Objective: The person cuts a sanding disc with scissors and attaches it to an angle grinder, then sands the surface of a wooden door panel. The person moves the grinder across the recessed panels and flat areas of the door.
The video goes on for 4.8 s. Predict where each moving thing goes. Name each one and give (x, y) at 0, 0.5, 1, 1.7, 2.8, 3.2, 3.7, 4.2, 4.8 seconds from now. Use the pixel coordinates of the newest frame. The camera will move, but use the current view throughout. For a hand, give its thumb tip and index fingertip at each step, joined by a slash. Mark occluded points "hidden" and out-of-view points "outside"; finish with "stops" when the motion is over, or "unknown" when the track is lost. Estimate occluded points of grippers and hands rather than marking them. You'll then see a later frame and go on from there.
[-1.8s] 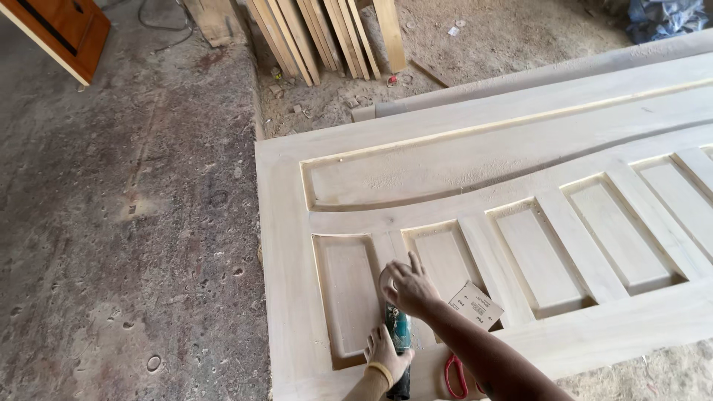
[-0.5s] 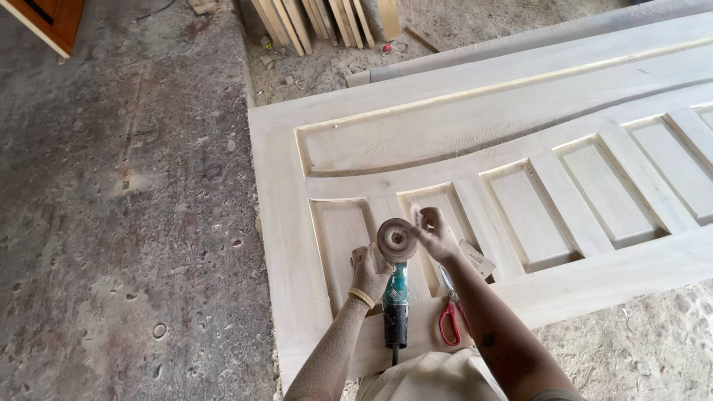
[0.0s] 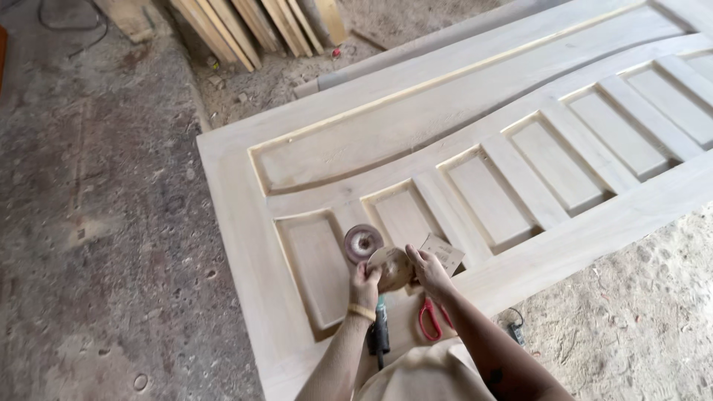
worn round sanding disc: (389, 268) (412, 257) (448, 237) (430, 243) (404, 254) (463, 241) (437, 250) (400, 278) (409, 342)
square sandpaper sheets: (442, 255) (452, 254) (491, 226) (468, 252) (447, 263) (520, 244) (494, 249) (430, 285) (416, 355)
left hand: (380, 266)/(381, 261) (399, 268)/(400, 259) (433, 249)/(430, 249) (402, 261)/(401, 251) (388, 265)/(388, 254) (455, 248)/(456, 242) (438, 264)/(426, 253) (396, 290)/(393, 277) (396, 340)/(404, 332)
right hand: (411, 245)/(409, 262) (451, 251)/(460, 249) (480, 237)/(481, 241) (457, 240)/(455, 247) (483, 251)/(481, 246) (487, 231)/(474, 228) (461, 245)/(449, 245) (445, 318)/(423, 284) (430, 321)/(429, 321)

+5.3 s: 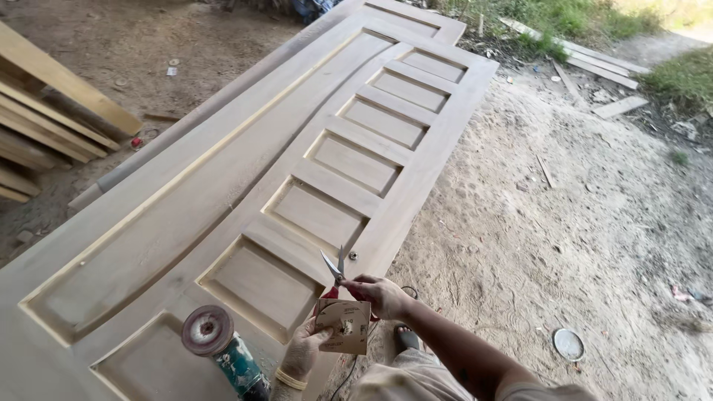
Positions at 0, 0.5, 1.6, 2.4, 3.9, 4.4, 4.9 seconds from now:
worn round sanding disc: (344, 326) (395, 262) (316, 215) (258, 299) (299, 212) (266, 229) (291, 231)
square sandpaper sheets: (343, 326) (394, 263) (312, 215) (256, 295) (300, 212) (265, 230) (237, 275)
red-handled scissors: (339, 281) (376, 226) (384, 191) (308, 308) (355, 210) (340, 195) (330, 221)
left hand: (328, 329)/(337, 316) (375, 267)/(384, 258) (313, 231)/(306, 229) (251, 315)/(250, 309) (289, 228)/(288, 219) (272, 242)/(266, 237) (238, 278)/(236, 273)
right hand: (359, 304)/(342, 281) (361, 244)/(362, 221) (344, 215)/(336, 215) (284, 302)/(278, 298) (311, 215)/(303, 227) (305, 214)/(310, 210) (307, 229)/(310, 236)

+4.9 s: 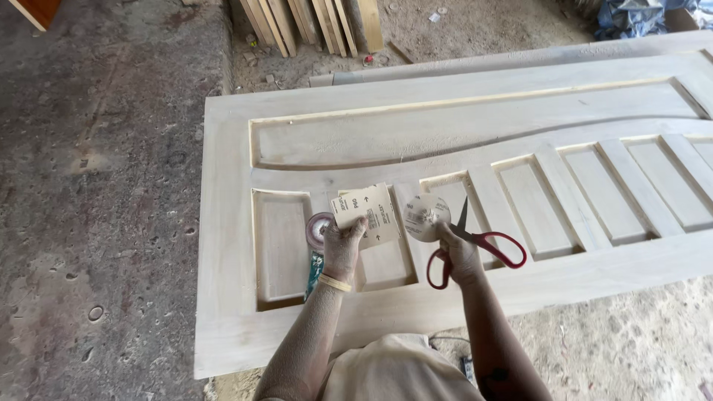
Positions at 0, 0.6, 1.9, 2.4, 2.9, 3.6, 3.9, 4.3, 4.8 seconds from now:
worn round sanding disc: (427, 217) hidden (425, 269) stops
square sandpaper sheets: (365, 216) (354, 224) (362, 231) (356, 246) (381, 211) (462, 196) (450, 198) (418, 205) (388, 227)
red-handled scissors: (468, 241) (416, 262) (392, 279) (372, 283) (403, 261) (478, 249) (465, 255) (440, 260) (399, 278)
left hand: (365, 219)/(366, 214) (349, 237)/(356, 234) (351, 231)/(360, 242) (352, 235)/(349, 243) (379, 219)/(382, 213) (449, 195)/(449, 193) (440, 199)/(441, 202) (407, 207)/(406, 207) (372, 223)/(376, 222)
right hand: (439, 226)/(437, 234) (393, 251)/(382, 245) (365, 255)/(364, 238) (350, 262)/(344, 246) (386, 246)/(385, 235) (468, 259)/(454, 261) (450, 259)/(459, 275) (436, 267)/(435, 287) (389, 280)/(388, 297)

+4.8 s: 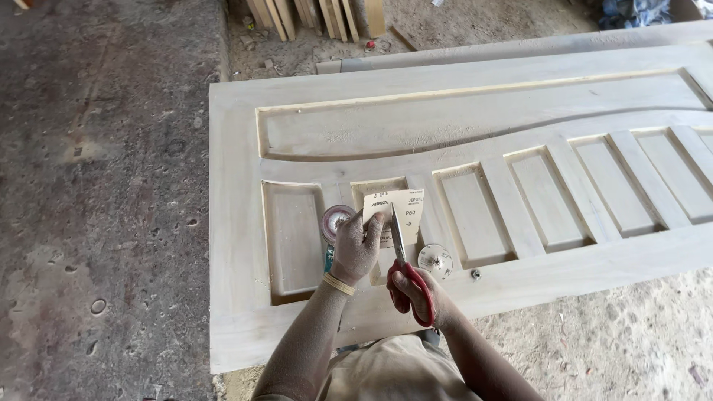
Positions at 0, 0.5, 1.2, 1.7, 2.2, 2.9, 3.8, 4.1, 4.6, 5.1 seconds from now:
square sandpaper sheets: (394, 216) (362, 200) (351, 205) (356, 205) (386, 202) (475, 219) (419, 171) (389, 183) (374, 194) (356, 189)
red-handled scissors: (404, 268) (382, 269) (364, 262) (369, 264) (397, 262) (522, 201) (442, 241) (403, 249) (384, 259) (371, 258)
left hand: (378, 212)/(381, 210) (349, 202)/(356, 204) (337, 200)/(343, 202) (341, 204)/(346, 209) (372, 203)/(376, 204) (462, 224)/(465, 210) (407, 176)/(408, 167) (376, 183)/(379, 177) (361, 190)/(367, 190) (339, 184)/(344, 178)
right hand: (395, 271)/(393, 287) (376, 274)/(369, 289) (355, 271)/(353, 285) (354, 273)/(358, 288) (380, 271)/(386, 284) (501, 219)/(489, 201) (459, 251)/(427, 269) (403, 260)/(393, 274) (374, 263)/(377, 280) (371, 270)/(359, 277)

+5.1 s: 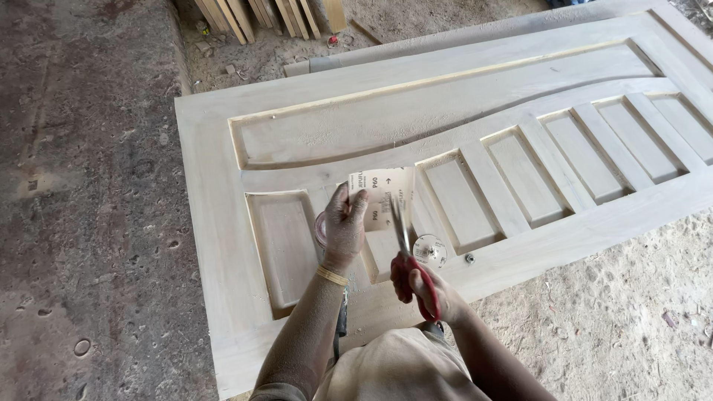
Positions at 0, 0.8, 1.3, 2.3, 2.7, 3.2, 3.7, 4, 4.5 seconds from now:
square sandpaper sheets: (382, 198) (445, 194) (508, 186) (503, 200) (471, 203) (396, 183) (397, 199) (394, 196) (391, 203)
red-handled scissors: (409, 262) (521, 224) (542, 250) (522, 256) (492, 257) (458, 260) (428, 263) (414, 258) (404, 260)
left hand: (366, 196)/(368, 189) (441, 199)/(438, 189) (496, 192)/(490, 190) (492, 196)/(488, 199) (460, 200)/(459, 202) (398, 205)/(395, 193) (392, 206)/(390, 195) (385, 199)/(389, 197) (379, 197)/(381, 199)
right hand: (414, 274)/(398, 281) (508, 237)/(492, 245) (560, 256)/(530, 277) (526, 259)/(513, 280) (491, 265)/(486, 282) (482, 270)/(446, 286) (457, 265)/(414, 282) (424, 266)/(403, 286) (395, 267)/(399, 282)

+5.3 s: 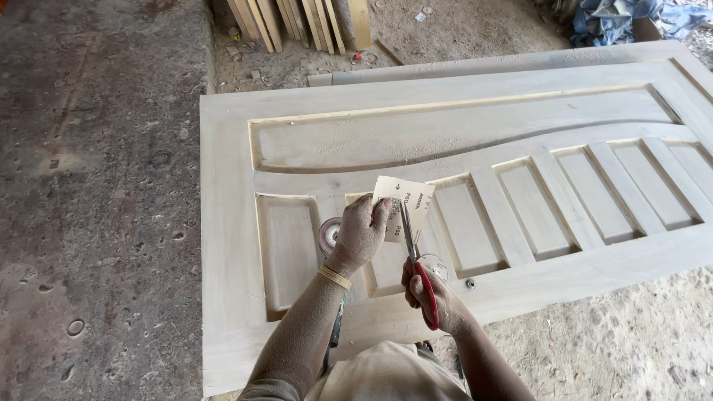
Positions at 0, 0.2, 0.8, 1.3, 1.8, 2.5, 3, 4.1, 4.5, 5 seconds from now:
square sandpaper sheets: (401, 209) (425, 207) (471, 199) (485, 195) (457, 199) (382, 222) (382, 227) (394, 229) (407, 220) (394, 229)
red-handled scissors: (414, 264) (434, 265) (479, 253) (490, 247) (463, 253) (405, 286) (389, 283) (398, 284) (408, 278) (405, 288)
left hand: (389, 202)/(389, 204) (412, 200)/(410, 203) (460, 188)/(457, 194) (467, 192)/(467, 198) (441, 189)/(434, 197) (364, 206)/(365, 211) (361, 203)/(356, 211) (380, 214)/(378, 215) (381, 222)/(385, 217) (375, 209)/(373, 214)
right hand: (413, 275)/(406, 288) (436, 271)/(425, 285) (484, 260)/(472, 276) (490, 261)/(477, 270) (466, 264)/(455, 276) (427, 300)/(391, 306) (394, 299)/(381, 309) (403, 302)/(395, 314) (418, 295)/(392, 300) (416, 302)/(393, 306)

